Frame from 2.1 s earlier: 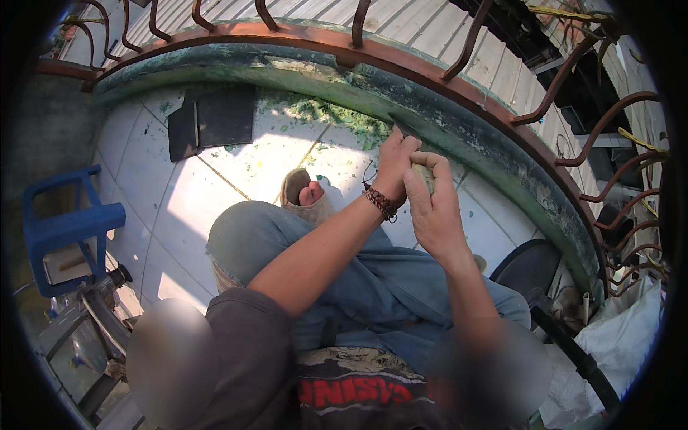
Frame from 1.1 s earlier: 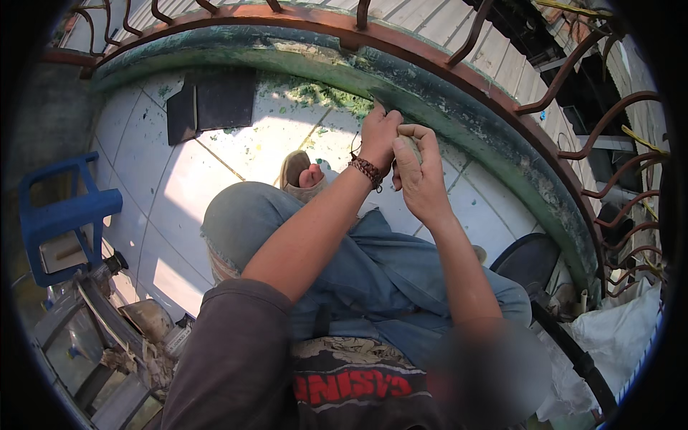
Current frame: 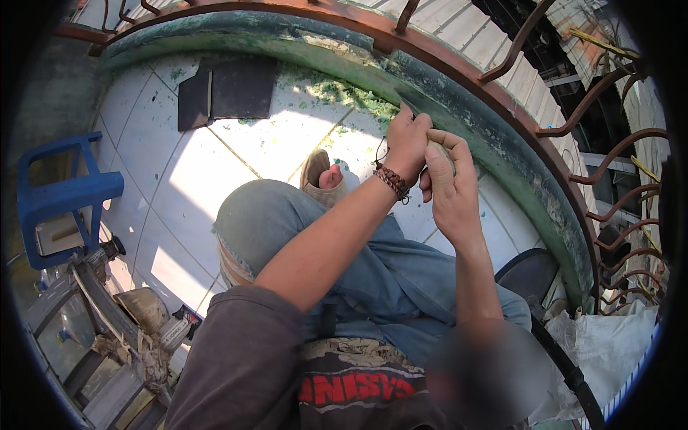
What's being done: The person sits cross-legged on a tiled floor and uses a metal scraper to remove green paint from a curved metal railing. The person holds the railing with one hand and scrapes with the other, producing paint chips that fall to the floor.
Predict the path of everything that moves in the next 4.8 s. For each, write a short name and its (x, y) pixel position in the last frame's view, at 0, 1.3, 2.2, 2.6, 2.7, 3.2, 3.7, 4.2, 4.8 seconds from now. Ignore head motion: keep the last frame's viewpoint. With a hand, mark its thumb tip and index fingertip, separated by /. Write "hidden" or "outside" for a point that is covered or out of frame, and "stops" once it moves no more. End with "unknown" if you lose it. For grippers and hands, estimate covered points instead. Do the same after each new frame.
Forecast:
metal scraper with wooden handle: (426, 131) (424, 135) (427, 134) (428, 129) (423, 125) (423, 130) (420, 128) (414, 122) (416, 110)
left hand: (423, 116)/(428, 115) (420, 120)/(424, 121) (422, 117)/(412, 122) (421, 119)/(420, 121) (417, 117)/(419, 115) (422, 121)/(427, 121) (416, 120)/(420, 111) (416, 110)/(415, 114) (413, 101)/(415, 100)
right hand: (435, 144)/(428, 134) (428, 145)/(425, 136) (441, 139)/(428, 135) (441, 139)/(433, 133) (432, 137)/(426, 131) (427, 149)/(428, 139) (419, 144)/(422, 131) (407, 132)/(414, 124) (397, 113)/(401, 112)

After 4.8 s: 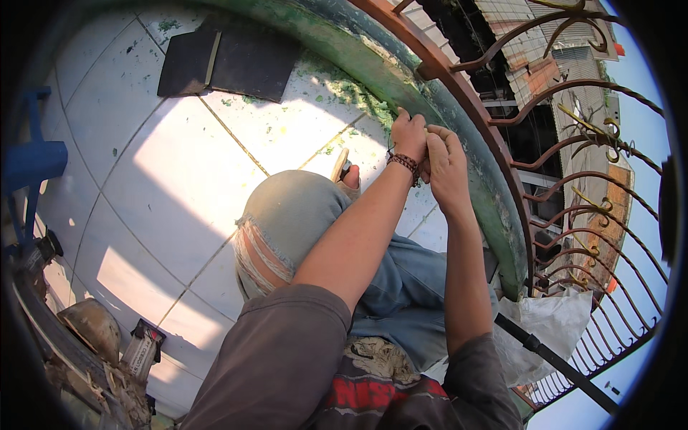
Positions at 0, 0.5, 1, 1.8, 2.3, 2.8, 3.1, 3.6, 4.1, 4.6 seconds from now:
metal scraper with wooden handle: (425, 128) (430, 125) (425, 118) (417, 116) (416, 120) (408, 118) (406, 117) (420, 132) (433, 148) (421, 129)
left hand: (414, 118)/(412, 116) (418, 112)/(418, 117) (413, 108)/(411, 111) (405, 107)/(403, 112) (406, 111)/(403, 114) (404, 110)/(400, 117) (399, 108)/(394, 114) (395, 105)/(388, 109) (424, 132)/(419, 116) (407, 116)/(413, 114)
right hand: (428, 132)/(421, 129) (433, 124)/(427, 121) (427, 122)/(420, 117) (419, 121)/(416, 115) (417, 128)/(414, 119) (413, 131)/(408, 122) (409, 130)/(405, 120) (401, 117)/(400, 109) (439, 154)/(432, 145) (419, 127)/(418, 127)

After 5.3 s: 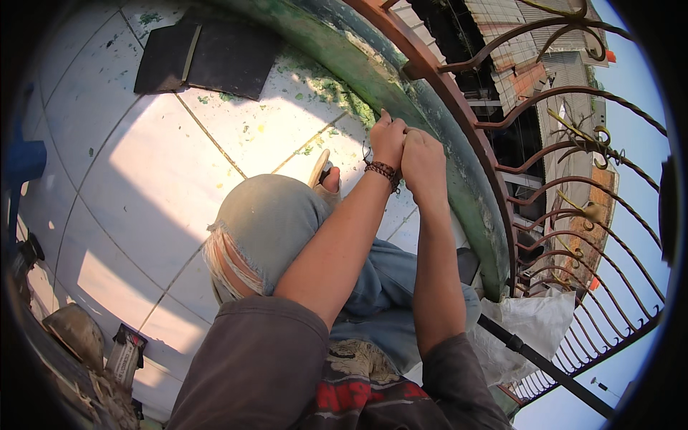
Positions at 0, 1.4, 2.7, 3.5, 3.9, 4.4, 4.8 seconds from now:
metal scraper with wooden handle: (404, 129) (388, 120) (395, 122) (389, 119) (379, 116) (385, 113) (385, 110)
left hand: (394, 118)/(392, 110) (388, 124)/(385, 121) (385, 110)/(379, 103) (386, 116)/(381, 116) (383, 120)/(379, 118) (387, 115)/(383, 113) (385, 111)/(380, 109)
right hand: (411, 131)/(402, 131) (396, 123)/(385, 129) (395, 122)/(387, 135) (392, 119)/(382, 125) (383, 120)/(377, 119) (393, 118)/(378, 121) (388, 117)/(373, 123)

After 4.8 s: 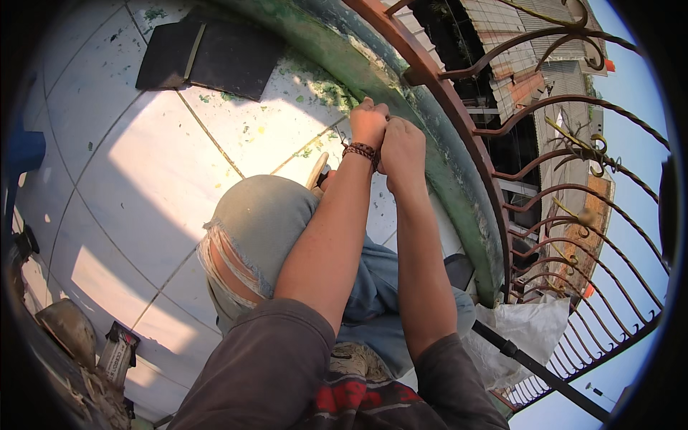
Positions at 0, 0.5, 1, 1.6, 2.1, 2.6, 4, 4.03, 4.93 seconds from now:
metal scraper with wooden handle: (388, 117) (385, 112) (380, 109) (374, 100) (405, 197) (426, 228) (417, 174) (415, 169) (430, 177)
left hand: (388, 119)/(382, 116) (377, 101)/(374, 108) (376, 108)/(371, 106) (368, 91)/(365, 100) (332, 98)/(351, 109) (376, 170)/(377, 141) (415, 179)/(420, 165) (415, 177)/(419, 164) (434, 175)/(435, 178)
right hand: (391, 124)/(376, 129) (389, 118)/(380, 128) (384, 118)/(374, 118) (385, 106)/(370, 104) (416, 219)/(411, 207) (428, 241)/(424, 235) (426, 188)/(419, 178) (424, 186)/(417, 176) (432, 197)/(433, 180)

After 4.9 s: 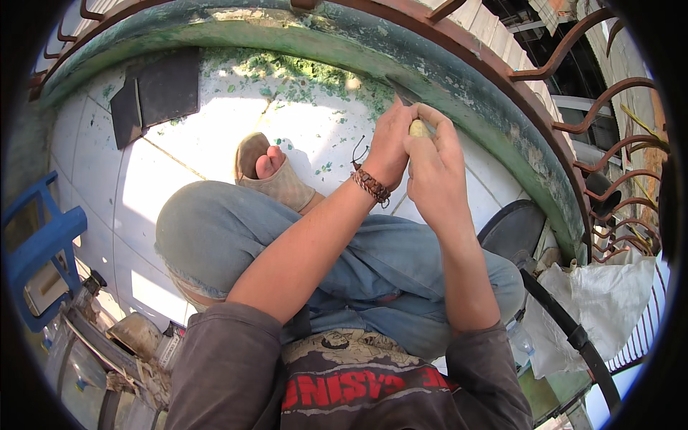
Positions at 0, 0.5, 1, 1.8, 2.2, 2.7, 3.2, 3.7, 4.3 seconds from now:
metal scraper with wooden handle: (411, 110) (419, 114) (412, 114) (384, 102) (395, 101) (414, 107) (421, 112) (406, 103) (397, 104)
left hand: (416, 105)/(426, 108) (423, 109)/(428, 114) (416, 115)/(418, 113) (392, 104)/(395, 97) (402, 93)/(396, 72) (428, 102)/(390, 75) (441, 117)/(400, 82) (433, 121)/(393, 85) (401, 115)/(407, 91)
right hand: (414, 138)/(418, 112) (415, 137)/(415, 123) (401, 139)/(399, 128) (387, 136)/(384, 121) (414, 137)/(406, 117) (433, 139)/(429, 112) (436, 138)/(435, 112) (424, 135)/(425, 106) (404, 145)/(408, 114)

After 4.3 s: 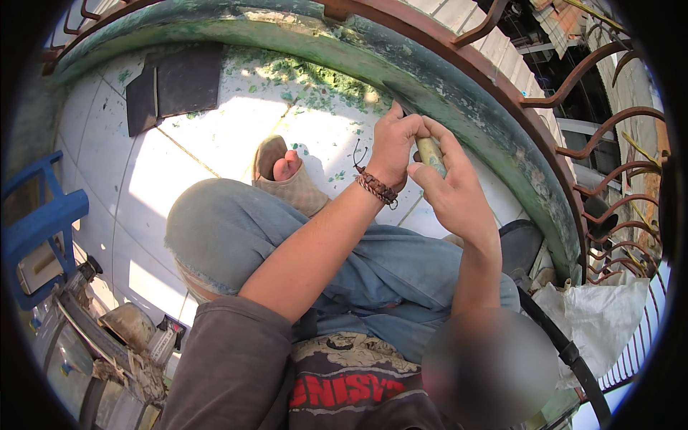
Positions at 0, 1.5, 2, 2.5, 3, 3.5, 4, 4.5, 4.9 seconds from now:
metal scraper with wooden handle: (415, 121) (448, 144) (416, 129) (420, 126) (417, 123) (422, 116) (426, 120) (419, 117) (422, 116)
left hand: (417, 132)/(424, 109) (432, 125)/(416, 130) (436, 120)/(417, 91) (436, 128)/(406, 100) (422, 128)/(421, 101) (440, 118)/(416, 88) (440, 122)/(402, 98) (447, 127)/(401, 101) (445, 123)/(399, 91)
right hand: (420, 162)/(424, 132) (471, 186)/(464, 148) (428, 154)/(424, 137) (429, 148)/(422, 133) (414, 143)/(419, 128) (445, 129)/(433, 115) (442, 132)/(431, 119) (436, 130)/(426, 123) (442, 127)/(431, 121)

